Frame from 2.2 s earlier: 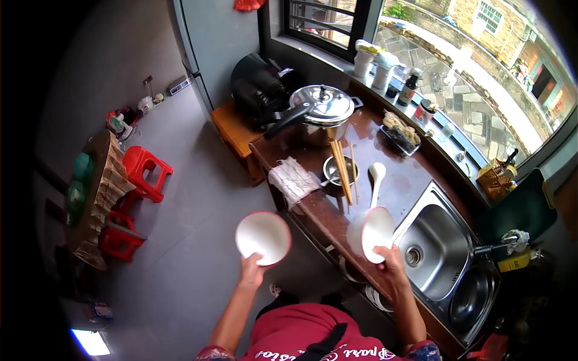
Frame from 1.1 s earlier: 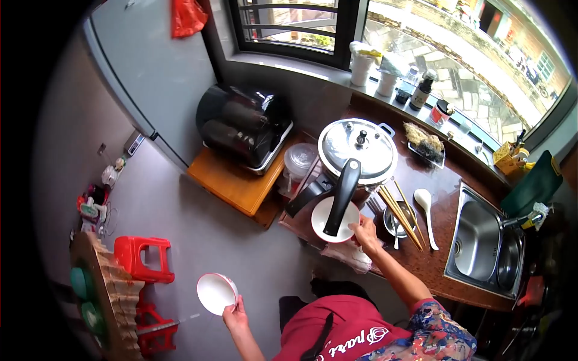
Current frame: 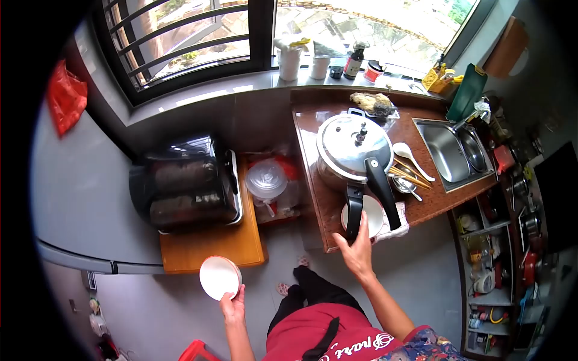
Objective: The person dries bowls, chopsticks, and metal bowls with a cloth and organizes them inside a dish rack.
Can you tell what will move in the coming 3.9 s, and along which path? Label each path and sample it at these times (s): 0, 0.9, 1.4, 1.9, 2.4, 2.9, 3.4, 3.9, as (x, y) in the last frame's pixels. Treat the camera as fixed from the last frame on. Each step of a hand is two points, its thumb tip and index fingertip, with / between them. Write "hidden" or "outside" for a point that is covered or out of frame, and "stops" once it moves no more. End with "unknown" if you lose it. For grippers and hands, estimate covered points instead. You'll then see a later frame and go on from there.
white ceramic bowl with red rim: (220, 277) (205, 245) (186, 239) (165, 228) (180, 239) (181, 245) (196, 237) (190, 232)
steel pressure cooker: (354, 151) (348, 112) stops
left hand: (232, 293)/(229, 283) (214, 259)/(213, 252) (191, 254)/(193, 247) (168, 237)/(172, 228) (182, 248)/(182, 238) (183, 252)/(184, 244) (194, 243)/(195, 234) (189, 238)/(191, 228)
right hand: (336, 235)/(368, 210) (317, 152)/(319, 140) unknown

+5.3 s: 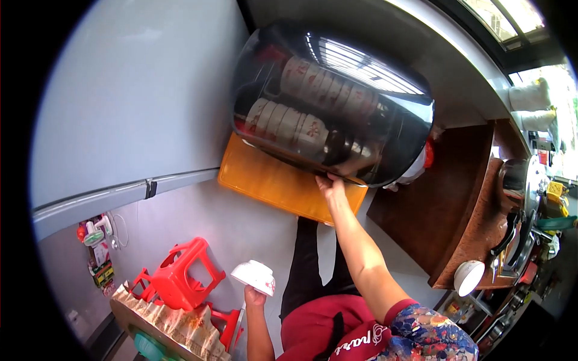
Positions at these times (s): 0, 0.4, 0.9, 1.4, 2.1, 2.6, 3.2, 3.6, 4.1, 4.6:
white ceramic bowl with red rim: (254, 276) (252, 264) (271, 241) (302, 228) (306, 217) (326, 219) (340, 265) (350, 302) (381, 291) (394, 249)
dark translucent dish rack lid: (332, 104) (333, 105) (352, 55) stops
white cloth with yellow trim: (536, 94) (536, 94) (536, 94) (536, 94) hidden (473, 217) (358, 254) (357, 253) (389, 231) (341, 174)
left hand: (252, 278)/(252, 265) (249, 264)/(257, 252) (270, 245)/(278, 233) (305, 239)/(304, 220) (309, 231)/(309, 212) (317, 216)/(343, 208) (356, 250)/(368, 221) (363, 269)/(394, 270) (390, 309)/(418, 268) (373, 246)/(379, 216)
right hand: (327, 174)/(326, 170) (348, 182)/(337, 175) (412, 78)/(396, 81) (548, 93)/(561, 101) unknown

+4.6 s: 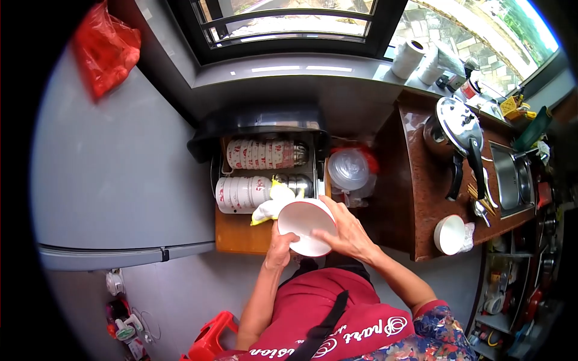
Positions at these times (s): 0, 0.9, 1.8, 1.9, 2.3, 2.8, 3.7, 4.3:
white ceramic bowl with red rim: (306, 227) (340, 213) (301, 221) (305, 217) (288, 246) (283, 264) (308, 266) (326, 266)
white cloth with yellow trim: (274, 202) (239, 219) (280, 216) (263, 212) (264, 226) (267, 238) (313, 231) (315, 264)
left hand: (299, 234)/(296, 214) (238, 243)/(237, 229) (263, 218)/(278, 202) (249, 226)/(261, 209) (250, 239)/(259, 228) (270, 252)/(271, 248) (333, 262)/(331, 245) (351, 282)/(354, 272)
right hand: (317, 230)/(325, 199) (334, 212)/(316, 216) (306, 231)/(299, 228) (311, 227)/(306, 223) (303, 247)/(296, 241) (288, 252)/(289, 244) (329, 260)/(334, 237) (342, 257)/(332, 252)

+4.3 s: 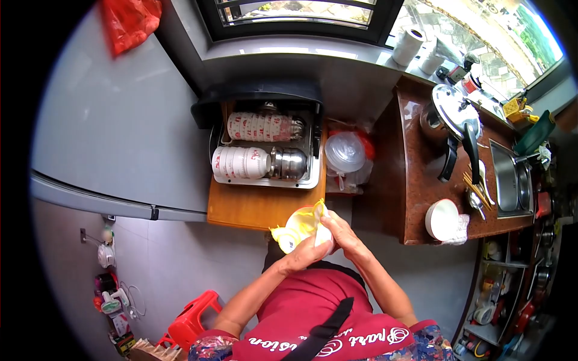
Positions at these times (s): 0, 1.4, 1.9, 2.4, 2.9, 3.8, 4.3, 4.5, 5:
white ceramic bowl with red rim: (307, 227) (196, 206) (204, 208) (188, 210) (183, 217) (197, 204) (197, 214) (198, 214) (208, 208)
white cloth with yellow trim: (299, 233) (185, 196) (191, 198) (177, 202) (172, 209) (187, 193) (185, 204) (187, 204) (195, 197)
stainless steel bowl: (276, 162) (274, 157) (265, 148) (234, 121) (252, 111) hidden hidden hidden hidden
left hand: (331, 247)/(337, 240) (191, 198)/(190, 190) (199, 201)/(200, 193) (184, 203)/(185, 196) (177, 210)/(177, 205) (192, 196)/(193, 190) (191, 206)/(192, 200) (194, 206)/(195, 200) (202, 199)/(202, 192)
right hand: (323, 217)/(316, 215) (269, 176)/(272, 177) (257, 166)/(258, 165) (250, 125)/(246, 125) (259, 113)/(255, 111) (284, 169)/(278, 160) (285, 169)/(287, 169) (286, 170)/(288, 170) (278, 172)/(279, 170)

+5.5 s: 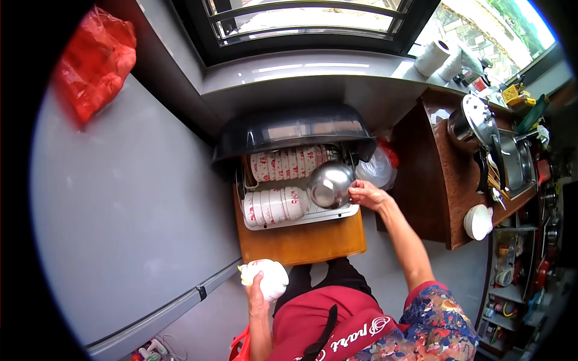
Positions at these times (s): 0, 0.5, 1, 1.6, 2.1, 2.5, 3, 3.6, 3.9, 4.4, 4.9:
white ceramic bowl with red rim: (268, 280) (275, 279) (280, 276) (281, 257) (304, 256) (324, 245) (309, 201) (317, 208) stops
white cloth with yellow trim: (251, 272) (256, 272) (259, 268) (258, 254) (276, 259) (291, 263) (256, 273) (246, 276) (209, 250) (292, 234) (356, 237)
nested stainless steel bowls: (331, 184) (332, 152) (329, 147) stops
left hand: (262, 273)/(257, 263) (268, 274)/(262, 262) (272, 271)/(264, 260) (265, 250)/(266, 241) (275, 237)/(294, 232) (265, 251)/(284, 243) (258, 285)/(261, 277) (252, 280)/(223, 252) (257, 239)/(225, 216) (305, 225)/(305, 210) (356, 209)/(366, 205)
right hand: (351, 189)/(349, 188) (343, 154)/(336, 156) (335, 140)/(331, 141) (303, 272)/(293, 228) (317, 274)/(307, 250) (326, 255)/(336, 231) (304, 213)/(320, 191) (355, 225)/(360, 215) (467, 230)/(479, 224) (488, 231)/(489, 224) (490, 238)/(489, 227)

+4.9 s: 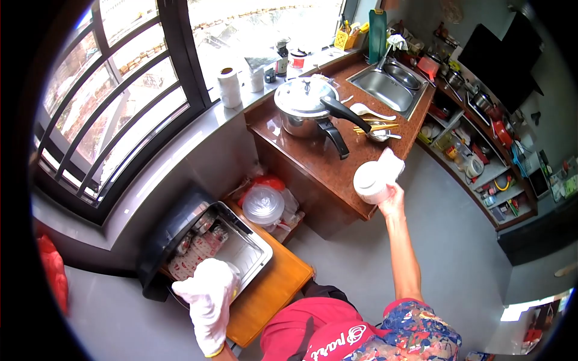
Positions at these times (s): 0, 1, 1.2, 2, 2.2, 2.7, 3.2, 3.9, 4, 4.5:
white ceramic bowl with red rim: (373, 182) (248, 271) (253, 269) (251, 267) (247, 265) (245, 245) (254, 276) (266, 273) (262, 273) (265, 284)
white cloth with yellow trim: (210, 298) (228, 290) (225, 304) (221, 284) (238, 299) (242, 307) (242, 301) (253, 288) (257, 288) (255, 309)
left hand: (196, 280)/(198, 274) (225, 282)/(235, 263) (227, 286)/(232, 260) (240, 276)/(226, 263) (250, 274)/(237, 259) (254, 298)/(242, 285) (250, 296)/(245, 284) (268, 282)/(258, 267) (274, 287)/(269, 273) (272, 302)/(275, 286)
right hand: (389, 183)/(382, 174) (252, 279)/(242, 269) (255, 269)/(248, 261) (247, 290)/(240, 276) (251, 286)/(238, 269) (252, 282)/(253, 278) (273, 292)/(262, 276) (263, 272)/(270, 252) (264, 270)/(268, 251) (271, 276)/(267, 264)

